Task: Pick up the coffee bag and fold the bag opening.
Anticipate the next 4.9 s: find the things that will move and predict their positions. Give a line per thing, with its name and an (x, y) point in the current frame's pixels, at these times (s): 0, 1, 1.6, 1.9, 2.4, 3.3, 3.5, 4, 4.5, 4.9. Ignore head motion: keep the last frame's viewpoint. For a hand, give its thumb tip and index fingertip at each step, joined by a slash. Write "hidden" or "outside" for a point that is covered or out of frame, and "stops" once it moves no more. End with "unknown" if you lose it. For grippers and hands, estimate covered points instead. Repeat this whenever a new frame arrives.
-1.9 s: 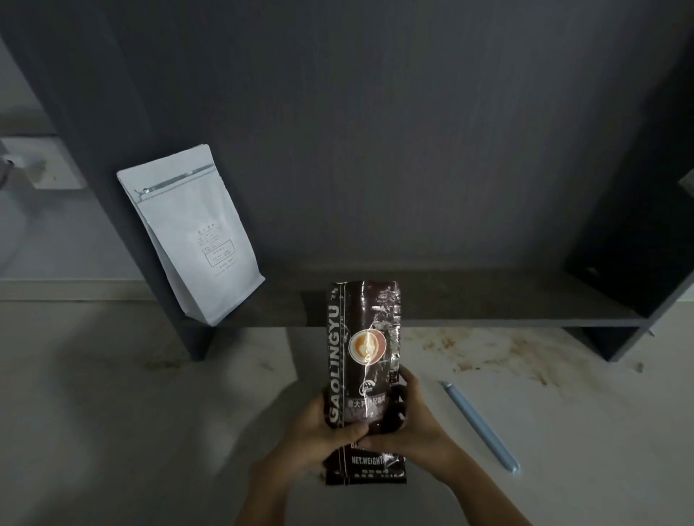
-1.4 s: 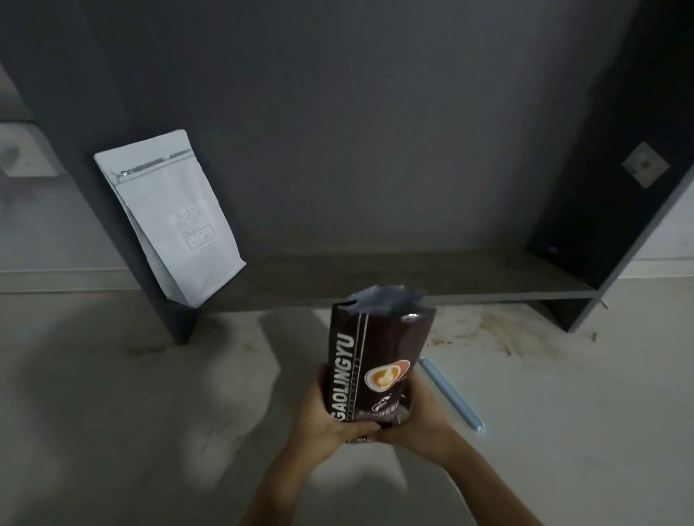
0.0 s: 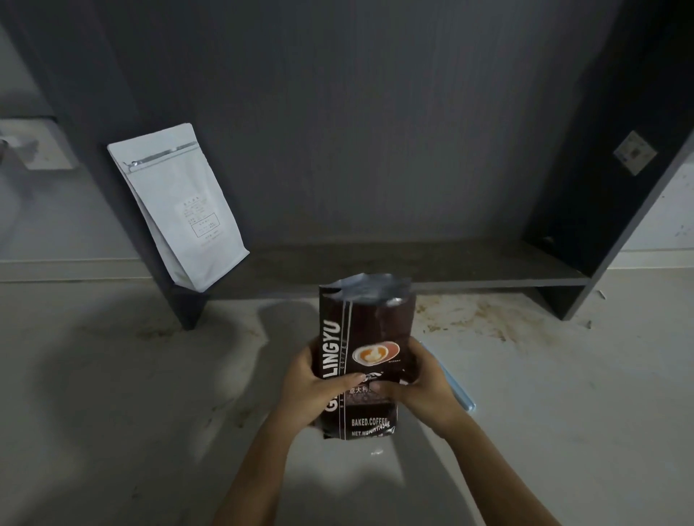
dark brown coffee bag: (364, 358) (363, 387) (363, 389) (363, 388) (369, 385) (360, 388) (357, 391) (361, 394) (367, 391) (368, 390)
left hand: (362, 384)/(347, 348) (336, 342)/(355, 344) (356, 368)/(347, 331) (345, 355)/(352, 347) (350, 347)/(353, 351) (343, 343)/(346, 338) (322, 354)/(331, 355) (318, 363)/(330, 361) (320, 356)/(331, 361) (324, 355)/(329, 360)
right hand: (372, 389)/(381, 347) (410, 337)/(390, 340) (385, 366)/(384, 330) (386, 359)/(388, 358) (391, 354)/(397, 357) (371, 335)/(366, 343) (362, 337)/(357, 341) (358, 338)/(355, 344) (394, 339)/(389, 344) (404, 346)/(406, 356)

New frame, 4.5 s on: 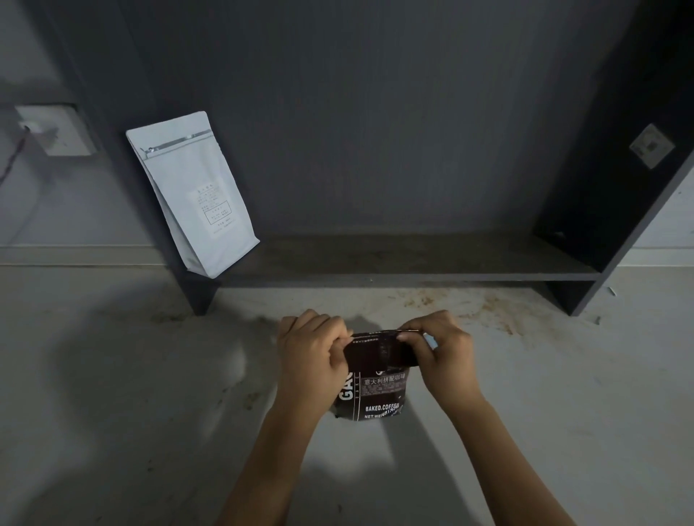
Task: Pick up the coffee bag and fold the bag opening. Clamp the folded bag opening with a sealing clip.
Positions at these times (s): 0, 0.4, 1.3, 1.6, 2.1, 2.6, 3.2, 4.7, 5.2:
dark brown coffee bag: (374, 375) (375, 375) (379, 373) (376, 369) (375, 370) (370, 370) (371, 371) (366, 370) (380, 388)
light blue sealing clip: hidden hidden (448, 362) (446, 363) (449, 313) (378, 355) (376, 361) (416, 293) (397, 336)
left hand: (329, 341)/(339, 345) (333, 340)/(338, 344) (381, 350)/(361, 338) (370, 344)/(344, 323) (357, 350)/(370, 344) (344, 326)/(358, 348) (338, 326)/(356, 358) (372, 350)/(320, 316) (389, 373)/(345, 318)
right hand: (401, 326)/(396, 331) (411, 334)/(413, 342) (450, 380)/(450, 358) (461, 388)/(461, 366) (460, 345)/(451, 348) (409, 355)/(404, 358) (414, 359)/(408, 367) (448, 311)/(442, 304) (428, 348)/(432, 327)

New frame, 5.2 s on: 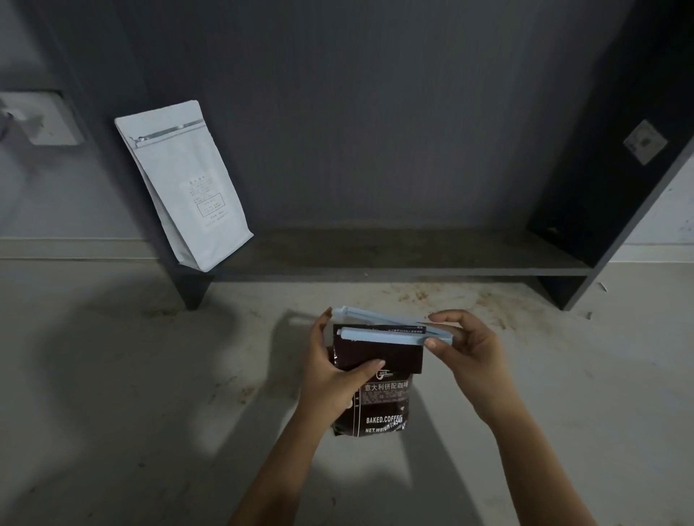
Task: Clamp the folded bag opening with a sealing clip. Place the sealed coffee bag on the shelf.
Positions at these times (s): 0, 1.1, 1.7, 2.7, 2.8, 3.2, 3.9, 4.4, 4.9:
dark brown coffee bag: (375, 382) (374, 382) (370, 383) (371, 383) (370, 382) (371, 382) (375, 374) (310, 239) (241, 199)
light blue sealing clip: (393, 330) (374, 336) (363, 339) (367, 338) (366, 337) (367, 336) (371, 331) (304, 216) (214, 171)
left hand: (384, 367)/(341, 312) (349, 337)/(354, 331) (343, 339)/(353, 334) (346, 332)/(348, 332) (342, 332)/(346, 331) (347, 331)/(347, 330) (369, 410)/(361, 359) (317, 271)/(291, 235) (260, 222)/(238, 207)
right hand: (423, 341)/(427, 321) (407, 337)/(412, 324) (373, 335)/(379, 331) (365, 338)/(373, 328) (364, 337)/(374, 328) (365, 337)/(374, 325) (374, 420)/(380, 359) (313, 274)/(339, 222) (259, 256)/(266, 200)

